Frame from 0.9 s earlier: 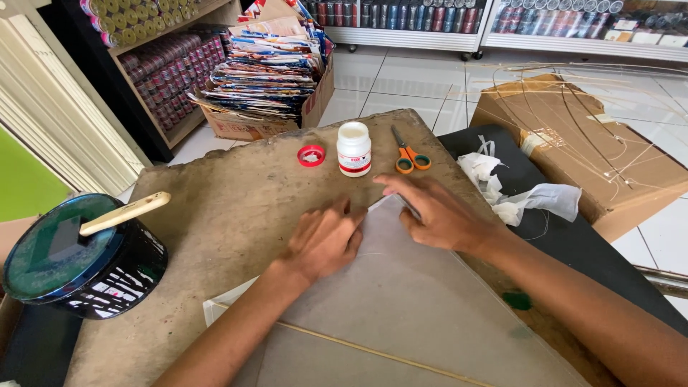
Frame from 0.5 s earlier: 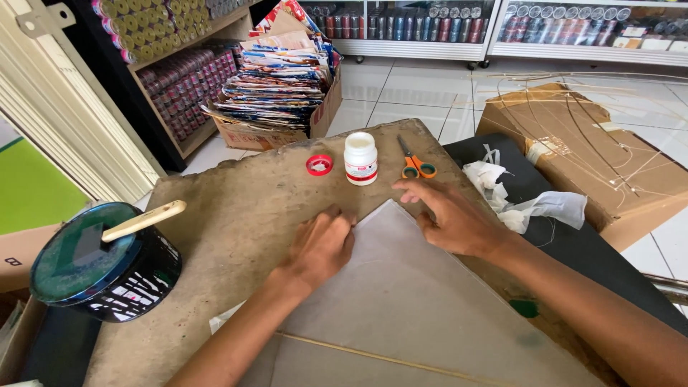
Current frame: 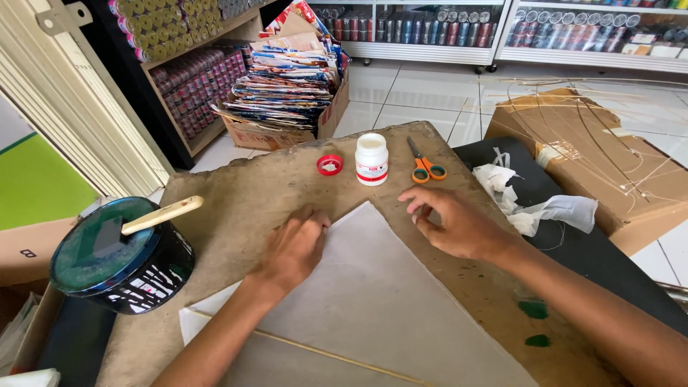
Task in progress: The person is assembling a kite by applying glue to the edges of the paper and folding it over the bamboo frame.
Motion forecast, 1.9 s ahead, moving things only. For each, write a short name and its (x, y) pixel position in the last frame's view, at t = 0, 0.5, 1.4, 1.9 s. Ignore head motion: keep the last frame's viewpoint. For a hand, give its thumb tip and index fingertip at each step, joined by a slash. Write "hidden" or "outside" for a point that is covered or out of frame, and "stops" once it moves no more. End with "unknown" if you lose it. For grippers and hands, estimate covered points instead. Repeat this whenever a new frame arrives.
white paper kite with bamboo frame: (360, 317) (387, 309) (399, 302) (404, 297)
left hand: (319, 231)/(326, 230) (369, 216)/(375, 214) (380, 205)/(381, 207) (441, 250)/(424, 204)
right hand: (420, 221)/(400, 199) (441, 202)/(425, 179) (454, 199)/(436, 175) (454, 199)/(435, 179)

